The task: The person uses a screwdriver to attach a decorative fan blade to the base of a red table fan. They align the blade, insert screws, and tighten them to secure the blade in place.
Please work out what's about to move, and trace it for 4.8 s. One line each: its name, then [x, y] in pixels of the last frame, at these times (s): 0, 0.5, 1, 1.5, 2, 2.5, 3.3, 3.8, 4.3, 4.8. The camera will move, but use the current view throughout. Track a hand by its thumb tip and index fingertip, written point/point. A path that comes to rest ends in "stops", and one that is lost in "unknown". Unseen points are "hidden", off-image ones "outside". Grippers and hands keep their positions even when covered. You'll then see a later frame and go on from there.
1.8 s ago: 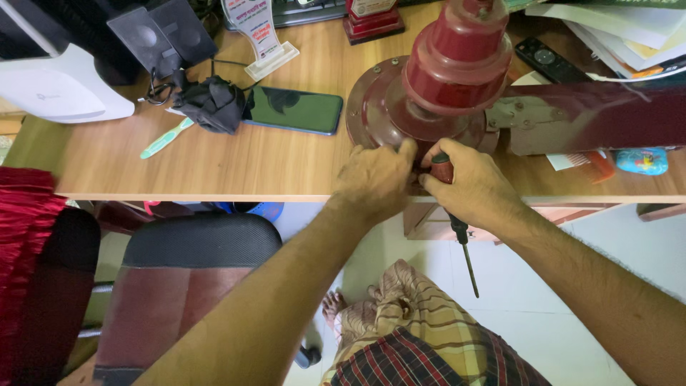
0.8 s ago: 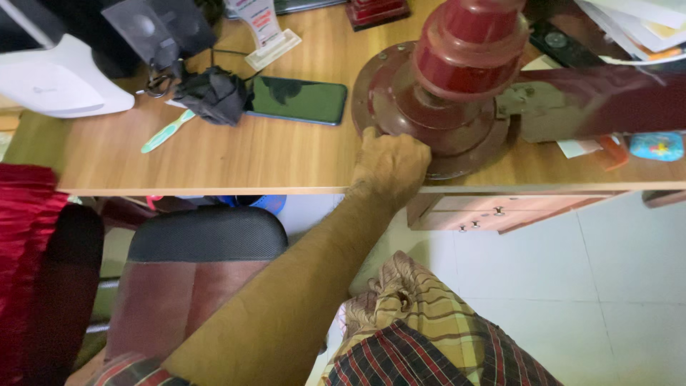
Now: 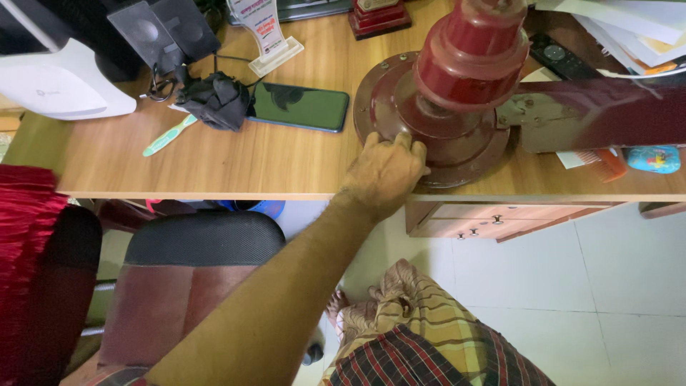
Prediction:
screwdriver with red-brown handle: hidden hidden [509, 248] [472, 229] [424, 205] [450, 155] [473, 111] [488, 111] [486, 104] [473, 105]
small metal screw: hidden hidden hidden [306, 159] [284, 147] [295, 155] stops
left hand: [422, 169]/[413, 158] [414, 162]/[414, 171] [418, 166]/[413, 158] [310, 160]/[298, 159] [288, 147]/[280, 146] [301, 145]/[283, 143] [383, 162]/[377, 174] [390, 160]/[384, 179] [391, 161]/[383, 177] [391, 156]/[397, 163]
right hand: [554, 87]/[548, 73] [526, 111]/[521, 96] [430, 181]/[434, 167] [434, 180]/[437, 156] [422, 165]/[436, 159] [489, 115]/[495, 109] [529, 68]/[557, 44] [534, 75]/[567, 55] [518, 70]/[541, 39] [556, 106]/[492, 90]

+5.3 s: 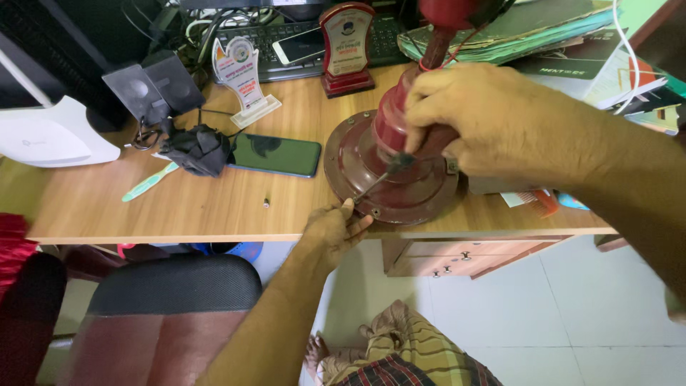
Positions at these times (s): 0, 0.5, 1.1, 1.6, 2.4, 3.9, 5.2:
screwdriver with red-brown handle: [403, 159] [401, 152] [398, 152] [401, 159] [411, 154] [412, 158] [432, 108]
left hand: [351, 202]/[357, 205] [350, 204]/[359, 205] [357, 208]/[360, 205] [365, 209]/[333, 199] [358, 207]/[357, 192] [365, 207]/[356, 200] [368, 205]/[348, 197]
right hand: [443, 156]/[407, 146] [417, 155]/[405, 132] [392, 121]/[398, 114] [408, 170]/[412, 123] [427, 147]/[415, 117] [418, 107]/[432, 113] [444, 51]/[451, 33]

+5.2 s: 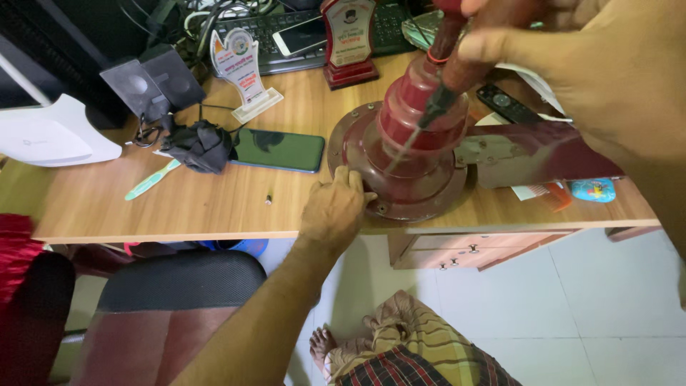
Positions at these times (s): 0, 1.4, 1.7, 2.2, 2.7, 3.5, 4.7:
screwdriver with red-brown handle: [445, 94] [421, 212] [421, 211] [420, 212] [416, 206] [412, 211] [413, 211]
left hand: [373, 196]/[353, 189] [372, 194]/[369, 199] [365, 201]/[364, 189] [369, 200]/[364, 205] [355, 209]/[361, 185] [385, 204]/[366, 188] [378, 206]/[368, 197]
right hand: [459, 30]/[467, 10] [402, 221]/[406, 216] [404, 221]/[406, 215] [402, 220]/[406, 215] [396, 218]/[403, 207] stops

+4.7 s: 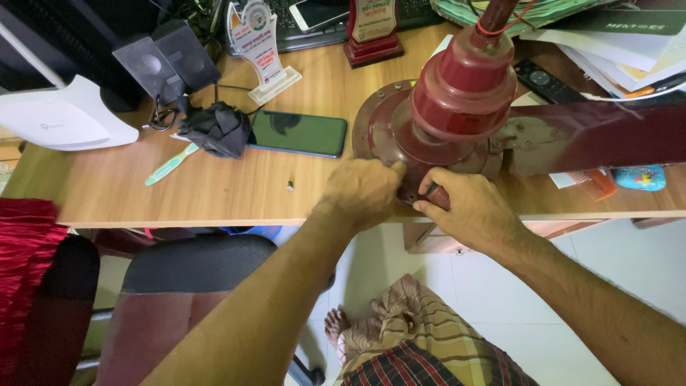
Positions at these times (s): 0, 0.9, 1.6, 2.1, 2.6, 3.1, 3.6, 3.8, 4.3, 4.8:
screwdriver with red-brown handle: [437, 196] [439, 195] [430, 207] [423, 202] [402, 187] [393, 183] [395, 182] [413, 187] [432, 197] [433, 199]
small metal screw: hidden hidden [289, 189] [258, 190] [254, 186] [251, 187] [251, 187] [258, 183] stops
left hand: [399, 191]/[388, 181] [390, 179]/[386, 181] [299, 192]/[292, 195] [258, 195]/[253, 191] [260, 193]/[254, 188] [259, 196]/[249, 188] [260, 195]/[246, 182] [262, 189]/[230, 179] [370, 186]/[369, 171] [381, 187]/[380, 177]
right hand: [419, 207]/[428, 194] [420, 206]/[429, 196] [410, 211]/[415, 195] [400, 203]/[405, 192] [378, 194]/[389, 189] [370, 189]/[380, 185] [370, 187]/[382, 183] [390, 191]/[399, 185] [405, 200]/[412, 192] [408, 200]/[415, 195]

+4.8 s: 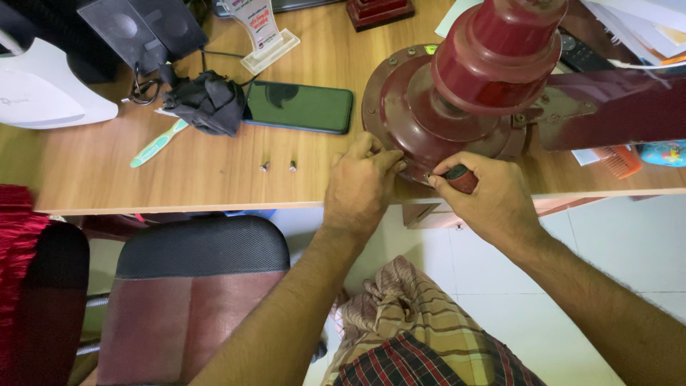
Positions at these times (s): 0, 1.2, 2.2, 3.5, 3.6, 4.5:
screwdriver with red-brown handle: [461, 179] [458, 179] [486, 190] outside outside outside
left hand: [404, 166]/[402, 156] [398, 167]/[404, 162] [375, 169]/[364, 148] [596, 337]/[609, 306] [641, 381]/[652, 347] outside
right hand: [433, 181]/[439, 175] [432, 184]/[437, 177] [448, 181]/[456, 178] outside outside outside

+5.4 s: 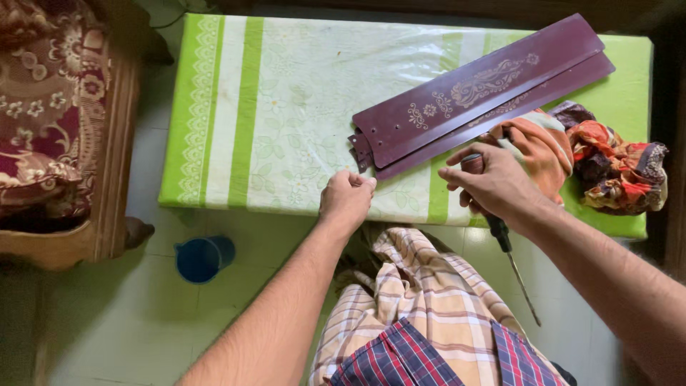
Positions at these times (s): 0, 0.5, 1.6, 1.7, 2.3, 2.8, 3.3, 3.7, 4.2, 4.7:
screwdriver with red-brown handle: [497, 229] [497, 201] [490, 189] [488, 191] [524, 233] outside outside outside outside outside
maroon fan blade with gold pattern: [475, 88] [475, 88] [492, 76] [483, 73] [467, 135] [548, 320] outside outside outside outside
left hand: [373, 183]/[365, 190] [396, 125]/[389, 130] [356, 73]/[357, 84] [347, 71]/[352, 85] [295, 98]/[304, 105] [534, 108]/[524, 136] outside outside outside outside
right hand: [443, 174]/[449, 170] [447, 150]/[454, 150] [452, 135]/[456, 140] [450, 137]/[454, 143] [485, 158]/[495, 158] [610, 291]/[624, 311] outside outside outside outside

